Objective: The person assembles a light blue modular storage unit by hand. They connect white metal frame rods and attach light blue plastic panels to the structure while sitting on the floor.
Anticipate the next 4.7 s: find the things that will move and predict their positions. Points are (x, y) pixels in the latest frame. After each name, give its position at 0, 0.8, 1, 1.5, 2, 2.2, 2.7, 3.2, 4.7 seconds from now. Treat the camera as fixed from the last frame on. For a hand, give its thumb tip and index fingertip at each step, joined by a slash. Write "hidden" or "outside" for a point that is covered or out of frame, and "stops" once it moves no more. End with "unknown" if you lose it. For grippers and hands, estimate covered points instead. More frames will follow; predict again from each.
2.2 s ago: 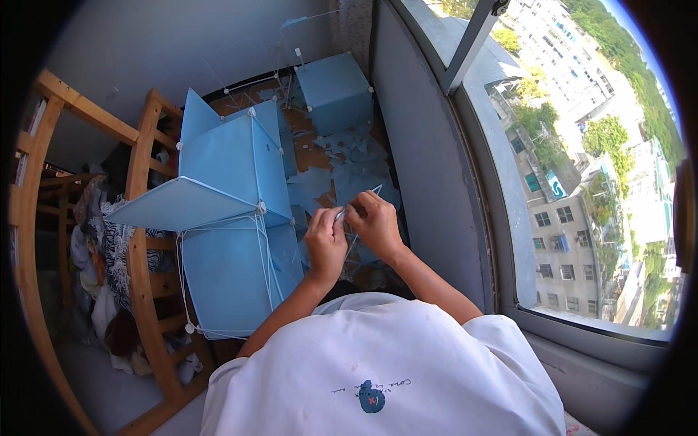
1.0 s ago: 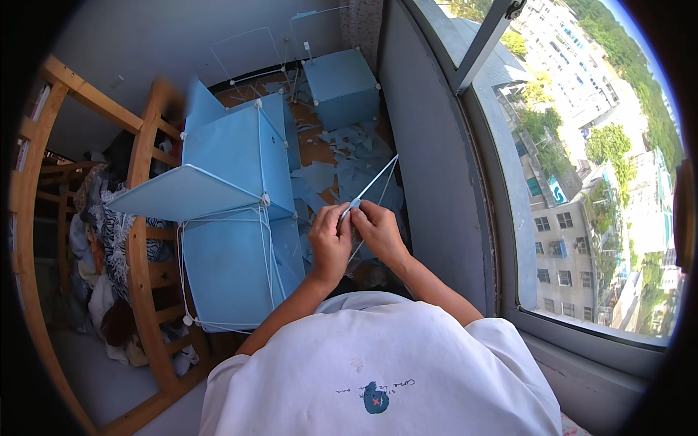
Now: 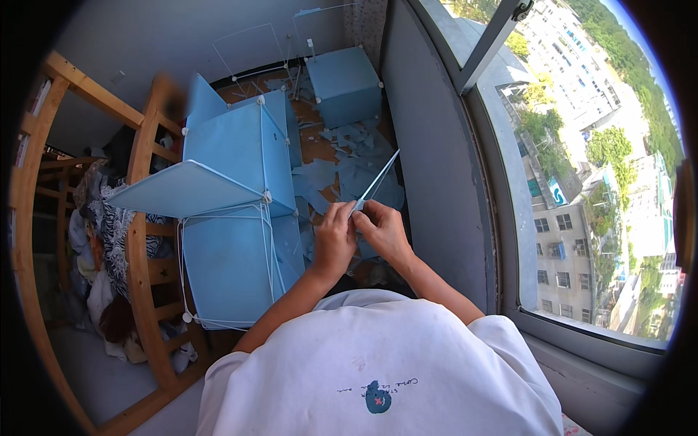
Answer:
white wire square frame: (365, 203) (375, 224) (379, 230) (348, 208) (374, 200) (364, 202) (375, 203) (357, 188) (369, 130)
left hand: (351, 217)/(354, 203) (349, 211)/(349, 197) (356, 209)/(355, 197) (356, 213)/(358, 208) (355, 218)/(355, 218) (354, 218)/(353, 222) (346, 217)/(344, 224) (351, 213)/(357, 213) (333, 194)/(343, 196)
right hand: (358, 213)/(359, 218) (380, 202)/(384, 206) (380, 206)/(383, 209) (363, 218)/(367, 219) (366, 211)/(364, 213) (365, 215)/(366, 213) (359, 223)/(360, 222) (352, 225)/(351, 229) (342, 227)/(343, 240)

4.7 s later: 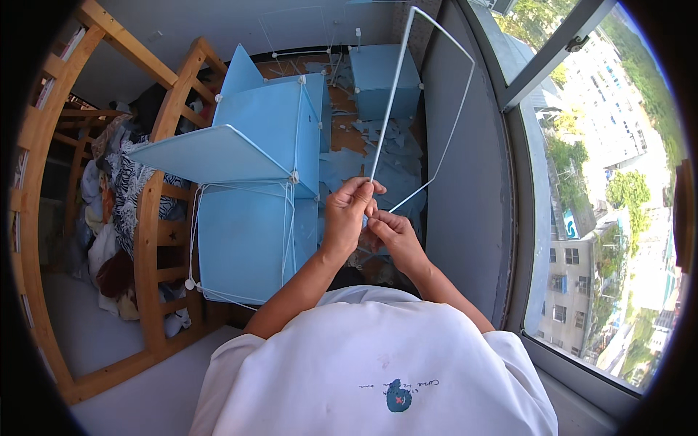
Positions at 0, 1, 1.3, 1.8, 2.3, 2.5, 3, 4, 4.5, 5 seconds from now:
white wire square frame: (417, 129) (315, 182) (251, 221) (220, 195) (233, 247) (233, 245) (244, 240) (260, 223) hidden hidden
left hand: (370, 185)/(379, 189) (229, 247)/(241, 257) (191, 286)/(202, 289) (172, 280)/(178, 273) (192, 289)/(192, 288) (187, 271)/(184, 269) (200, 264)/(193, 261) (350, 239)/(347, 231) (354, 231)/(350, 227) (315, 240)/(305, 239)
right hand: (372, 220)/(370, 233) (387, 211)/(385, 207) (354, 241)/(347, 245) (339, 235)/(335, 240) (286, 254)/(289, 261) (285, 255)/(289, 259) (299, 244)/(302, 236) (417, 247)/(417, 245) (419, 227)/(421, 226) (420, 221)/(424, 215)

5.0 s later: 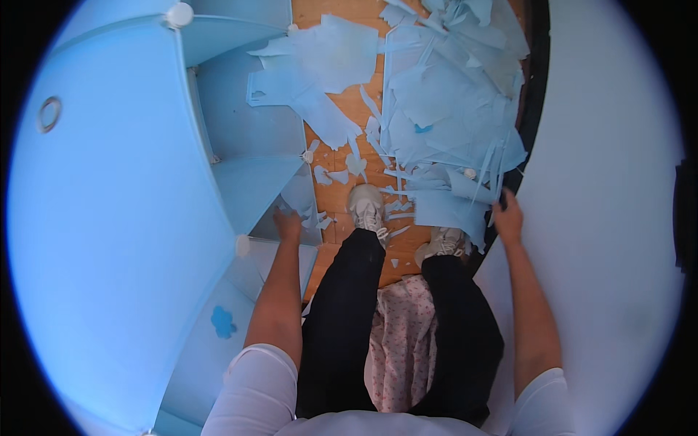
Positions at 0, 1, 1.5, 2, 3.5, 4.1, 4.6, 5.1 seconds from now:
light blue plastic panel with ring hole: (449, 100) (447, 98) (430, 98) (435, 104) hidden (597, 419) hidden hidden
left hand: (294, 209)/(278, 205) (288, 193)/(274, 195) (302, 187)/(294, 185) (335, 107)/(315, 97) (476, 342)/(465, 309) outside unknown
right hand: (496, 203)/(506, 190) (499, 137)/(514, 124) (490, 145)/(498, 143) (490, 153)/(491, 155) (581, 429)/(584, 409) (538, 435)/(553, 399) unknown

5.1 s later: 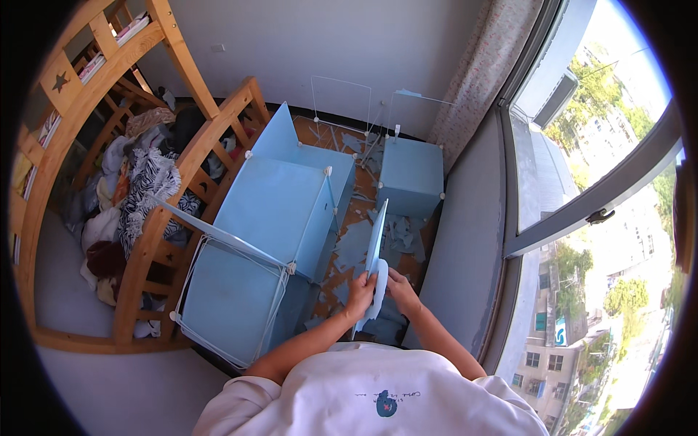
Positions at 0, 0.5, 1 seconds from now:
light blue plastic panel with ring hole: (374, 267) (390, 290) (392, 292)
left hand: (376, 276)/(382, 277) (388, 276)/(380, 278) (404, 252)/(394, 259)
right hand: (384, 273)/(378, 269) (394, 274)/(393, 273) (389, 283)/(386, 282)

